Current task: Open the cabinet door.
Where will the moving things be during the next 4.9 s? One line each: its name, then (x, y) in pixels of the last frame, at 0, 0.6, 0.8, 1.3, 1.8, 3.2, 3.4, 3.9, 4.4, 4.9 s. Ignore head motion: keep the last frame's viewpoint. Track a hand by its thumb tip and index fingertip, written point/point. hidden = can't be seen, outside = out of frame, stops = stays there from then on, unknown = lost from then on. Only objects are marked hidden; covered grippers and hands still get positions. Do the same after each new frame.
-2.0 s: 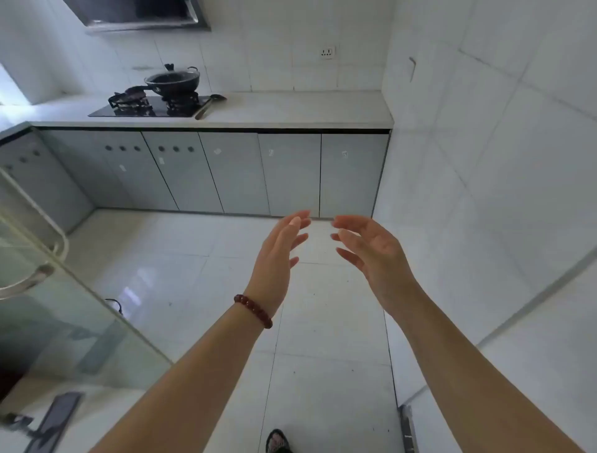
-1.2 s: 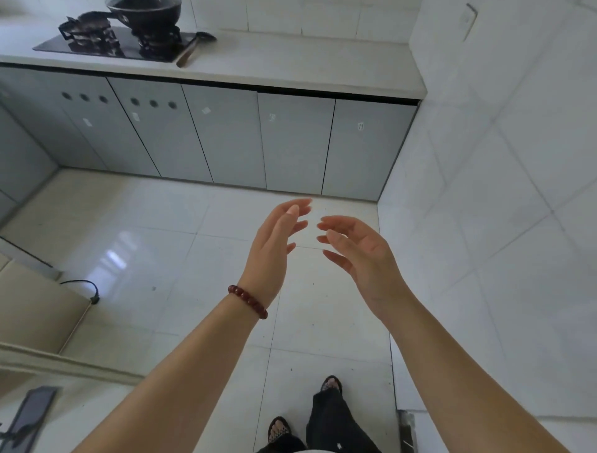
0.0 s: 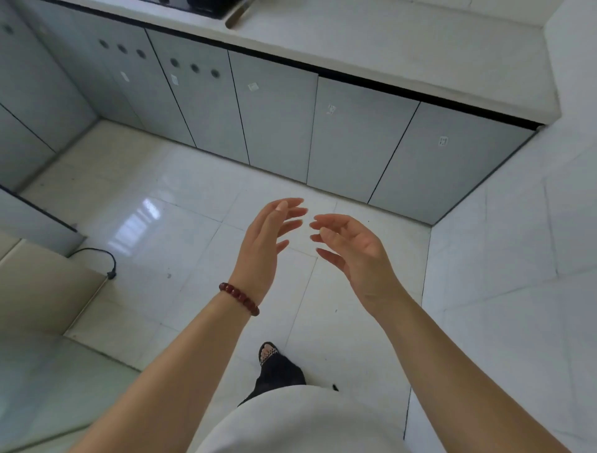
left hand: (283, 202)/(305, 201) (230, 105)/(251, 105) (224, 71)/(243, 75) (184, 22)/(202, 27) outside outside outside (203, 24)/(214, 31) (201, 27)/(212, 36) (200, 27)/(211, 35)
right hand: (321, 229)/(314, 220) (261, 117)/(256, 114) (256, 82)/(251, 80) (215, 28)/(212, 27) outside outside (224, 15)/(219, 12) (235, 44)/(234, 46) (239, 41)/(235, 42) (234, 43)/(234, 41)

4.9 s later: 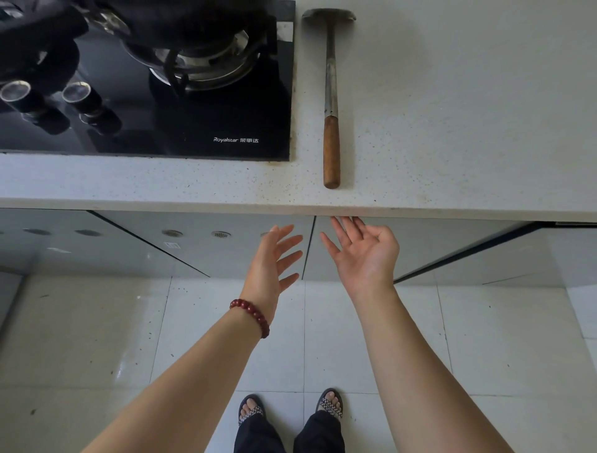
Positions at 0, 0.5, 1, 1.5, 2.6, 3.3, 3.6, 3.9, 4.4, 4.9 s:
grey cabinet door, right-hinged: (513, 256) (513, 256) (513, 256) (513, 256) (513, 256) (513, 256) (513, 256) (513, 256) (529, 254) (550, 261)
left hand: (277, 227)/(297, 224) (275, 231)/(301, 229) (270, 232)/(296, 230) (274, 237)/(300, 235) (294, 233)/(321, 231) (444, 237)/(467, 238) (547, 215)/(560, 214) outside (575, 228)/(575, 225) outside
right hand: (361, 226)/(348, 210) (360, 229)/(348, 212) (355, 237)/(352, 226) (346, 238)/(351, 221) (363, 251)/(367, 232) (515, 269)/(498, 253) (586, 248)/(557, 237) outside/(587, 236) outside/(583, 228) outside

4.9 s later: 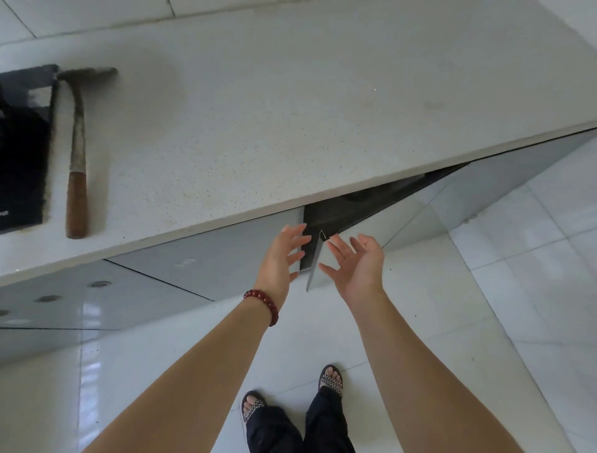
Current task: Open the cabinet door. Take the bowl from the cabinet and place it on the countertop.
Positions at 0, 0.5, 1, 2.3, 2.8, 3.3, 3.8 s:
grey cabinet door, right-hinged: (382, 224) (388, 232) (393, 240) (451, 267) (478, 265) (428, 292) (428, 292)
left hand: (286, 228)/(306, 224) (316, 256)/(340, 257) (381, 285)/(395, 286) (580, 352)/(565, 343) (584, 332)/(570, 323) (474, 247)/(480, 249) (404, 217)/(420, 213)
right hand: (355, 239)/(346, 235) (397, 277)/(375, 269) (448, 314)/(421, 305) outside/(592, 351) outside/(589, 325) (551, 270)/(504, 257) (466, 221)/(428, 223)

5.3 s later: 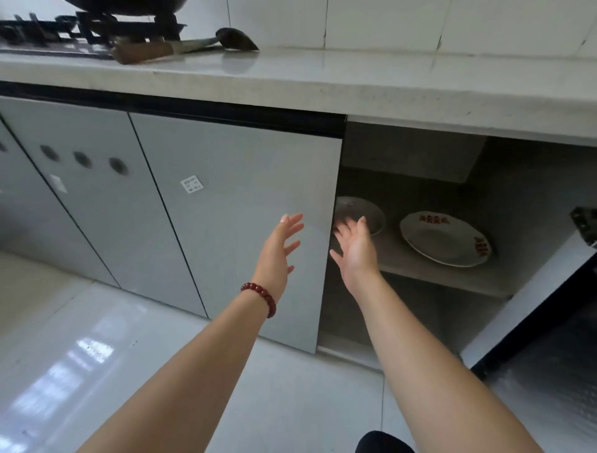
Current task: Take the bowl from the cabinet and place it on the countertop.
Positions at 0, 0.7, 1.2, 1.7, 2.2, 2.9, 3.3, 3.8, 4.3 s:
grey cabinet door, left-hinged: (247, 234) (233, 241) (209, 256) (144, 283) (93, 270) (66, 256) (184, 245) stops
left hand: (286, 217)/(304, 214) (246, 258)/(270, 249) (160, 292)/(195, 275) (20, 349)/(85, 313) outside outside outside outside/(51, 273) (262, 200)/(285, 197)
right hand: (360, 216)/(343, 213) (355, 255)/(322, 250) (300, 297)/(259, 296) (185, 329)/(135, 336) (68, 332)/(8, 347) outside outside (124, 263)/(81, 267) (323, 207)/(295, 204)

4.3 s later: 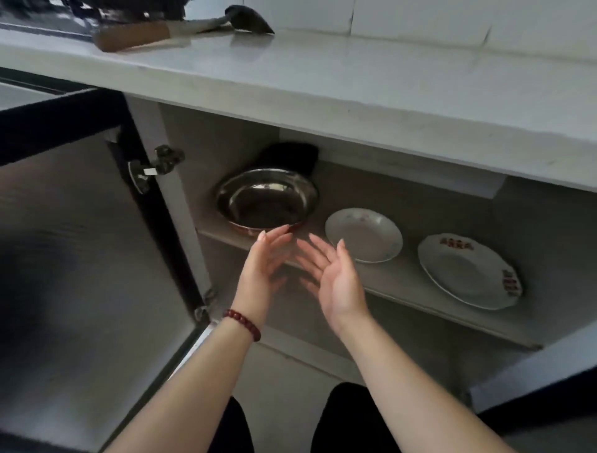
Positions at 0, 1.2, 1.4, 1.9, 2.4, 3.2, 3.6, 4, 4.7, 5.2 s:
small white bowl with pink flowers: (364, 235) (364, 235) (364, 235) (362, 246) (361, 253) (360, 262) (362, 268) (359, 298) (465, 258) hidden
left hand: (266, 231)/(293, 225) (317, 211)/(338, 217) (318, 212)/(337, 218) (313, 228)/(329, 234) (308, 223)/(322, 233) (310, 224)/(326, 243) (315, 220)/(334, 245) (299, 207)/(321, 255) unknown
right hand: (337, 240)/(304, 233) (416, 255)/(403, 242) (414, 254)/(407, 248) (423, 266)/(414, 261) (433, 267)/(417, 261) (430, 266)/(415, 262) (435, 265)/(420, 261) (466, 275)/(439, 271) unknown

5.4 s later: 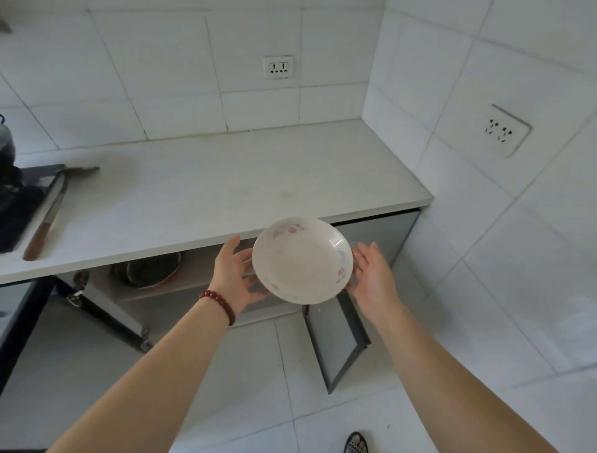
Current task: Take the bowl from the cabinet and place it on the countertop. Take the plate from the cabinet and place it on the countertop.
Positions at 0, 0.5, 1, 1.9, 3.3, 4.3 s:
small white bowl with pink flowers: (302, 261) (353, 224) (347, 184) (344, 148) (342, 139) (348, 135)
left hand: (241, 238)/(262, 251) (308, 203)/(320, 216) (309, 161)/(317, 175) (320, 130)/(326, 142) (324, 124)/(324, 133) (336, 109)/(339, 116)
right hand: (368, 244)/(356, 243) (410, 204)/(396, 205) (397, 167)/(385, 171) (375, 133)/(368, 137) (369, 124)/(363, 130) (381, 117)/(374, 124)

